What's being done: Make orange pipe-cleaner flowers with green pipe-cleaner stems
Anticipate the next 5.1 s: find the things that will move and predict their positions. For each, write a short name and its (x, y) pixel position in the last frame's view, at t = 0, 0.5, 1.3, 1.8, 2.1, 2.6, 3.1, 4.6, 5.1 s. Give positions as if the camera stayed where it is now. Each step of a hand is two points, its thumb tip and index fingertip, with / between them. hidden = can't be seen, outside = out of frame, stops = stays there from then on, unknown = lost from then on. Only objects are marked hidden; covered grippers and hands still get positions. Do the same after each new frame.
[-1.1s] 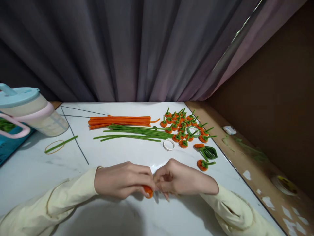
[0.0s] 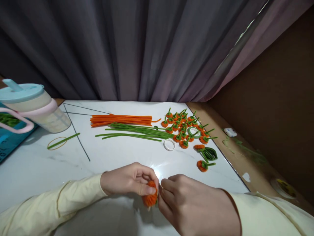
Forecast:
orange pipe-cleaner flower with green stem: (151, 195) (156, 169) (153, 168) (152, 167) (153, 165) (153, 165) (156, 164) (157, 162) (161, 160)
left hand: (160, 192)/(157, 191) (156, 168)/(159, 163) (155, 167)/(155, 165) (152, 170)/(155, 165) (151, 170)/(153, 165) (150, 170)/(152, 171) (153, 163)/(149, 172) (156, 162)/(155, 165) (158, 157)/(155, 164)
right hand: (160, 206)/(166, 211) (156, 176)/(162, 185) (160, 171)/(155, 169) (161, 169)/(158, 171) (156, 169)/(156, 172) (155, 170)/(157, 180) (161, 173)/(157, 176) (162, 164)/(160, 168) (168, 166)/(163, 170)

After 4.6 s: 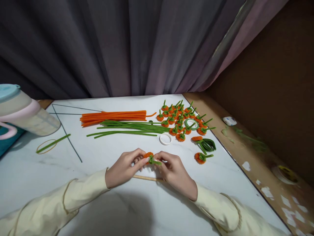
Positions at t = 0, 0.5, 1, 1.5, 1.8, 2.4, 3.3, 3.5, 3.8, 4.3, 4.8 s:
orange pipe-cleaner flower with green stem: (150, 158) (153, 156) (155, 155) (156, 154) (156, 155) (156, 156) (155, 151) (155, 151) (154, 151) stops
left hand: (148, 158)/(148, 161) (149, 153)/(147, 160) (152, 157)/(151, 160) (151, 153)/(152, 156) (151, 154)/(151, 156) (155, 157)/(154, 158) (150, 153)/(149, 159) (150, 153)/(148, 160) (150, 153)/(150, 160) (151, 151)/(149, 160) (154, 149)/(154, 150)
right hand: (155, 160)/(153, 165) (161, 162)/(156, 167) (168, 167)/(155, 163) (165, 160)/(158, 163) (164, 162)/(157, 165) (161, 158)/(157, 164) (157, 152)/(158, 162) (155, 154)/(156, 164) (155, 152)/(158, 162) (156, 153)/(157, 161) (158, 151)/(157, 155)

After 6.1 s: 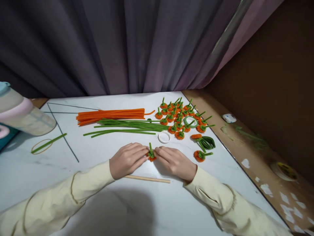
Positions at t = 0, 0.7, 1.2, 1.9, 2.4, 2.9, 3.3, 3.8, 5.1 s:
orange pipe-cleaner flower with green stem: (152, 155) (153, 155) (153, 155) (153, 154) (146, 154) (143, 149) (141, 150) (142, 154) (136, 147)
left hand: (147, 157)/(151, 153) (150, 157)/(153, 153) (150, 160)/(152, 155) (150, 161)/(151, 159) (148, 152)/(153, 150) (144, 152)/(149, 146) (144, 154)/(147, 149) (147, 157)/(148, 152) (140, 151)/(143, 148)
right hand: (158, 158)/(155, 157) (161, 163)/(156, 160) (158, 162)/(158, 162) (158, 165)/(156, 163) (158, 165)/(153, 162) (145, 153)/(152, 156) (150, 147)/(144, 143) (156, 141)/(149, 148) (151, 160)/(144, 160)

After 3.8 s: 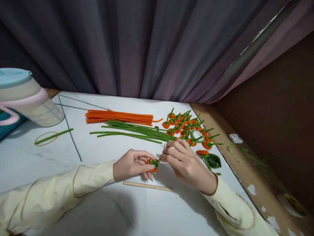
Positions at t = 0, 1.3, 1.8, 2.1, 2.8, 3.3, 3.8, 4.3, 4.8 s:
orange pipe-cleaner flower with green stem: (152, 165) (149, 157) (153, 155) (154, 157) (144, 146) (132, 134) (130, 158) (134, 163) (134, 181)
left hand: (157, 169)/(156, 163) (154, 162)/(156, 159) (146, 170)/(159, 157) (146, 173)/(163, 160) (142, 159)/(148, 150) (131, 145)/(135, 142) (131, 163)/(137, 151) (135, 169)/(137, 160) (131, 173)/(139, 185)
right hand: (170, 154)/(161, 160) (166, 175)/(158, 174) (163, 162)/(159, 175) (159, 168)/(163, 178) (145, 153)/(151, 162) (143, 143)/(140, 146) (144, 160)/(143, 163) (143, 164)/(140, 169) (143, 179)/(148, 184)

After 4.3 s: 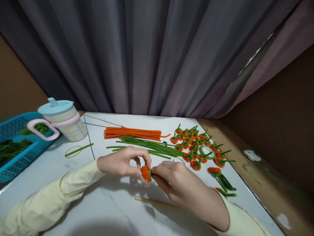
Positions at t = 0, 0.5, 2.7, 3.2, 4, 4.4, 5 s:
orange pipe-cleaner flower with green stem: (146, 174) (148, 187) hidden (143, 207) (141, 190) (143, 195) (134, 211)
left hand: (148, 179)/(149, 171) (146, 180)/(152, 191) unknown
right hand: (154, 176)/(151, 181) (155, 185)/(159, 192) outside (154, 226)/(156, 221) (150, 194)/(156, 200) (150, 198)/(154, 201) (150, 214)/(163, 222)

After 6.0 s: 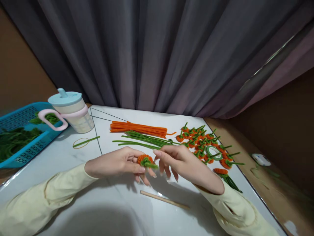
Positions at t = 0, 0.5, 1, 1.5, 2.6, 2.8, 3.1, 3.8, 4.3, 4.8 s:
orange pipe-cleaner flower with green stem: (145, 161) (146, 160) (144, 156) (144, 159) (147, 159) (149, 153) (145, 158) (147, 163) (148, 150) (148, 159)
left hand: (151, 171)/(157, 172) (151, 169)/(156, 170) (146, 163)/(150, 147) (145, 162)/(147, 155) (146, 149)/(150, 150) (149, 153)/(154, 144) (143, 161)/(151, 152) (143, 165)/(150, 160) (147, 148)/(147, 154) (150, 154)/(145, 152)
right hand: (154, 151)/(155, 166) (152, 166)/(144, 159) (158, 162)/(146, 152) (159, 168)/(151, 160) (162, 172)/(152, 162) (162, 159)/(155, 155) (156, 163)/(152, 158) (154, 166)/(154, 169) (153, 159)/(150, 144) (150, 168)/(146, 155)

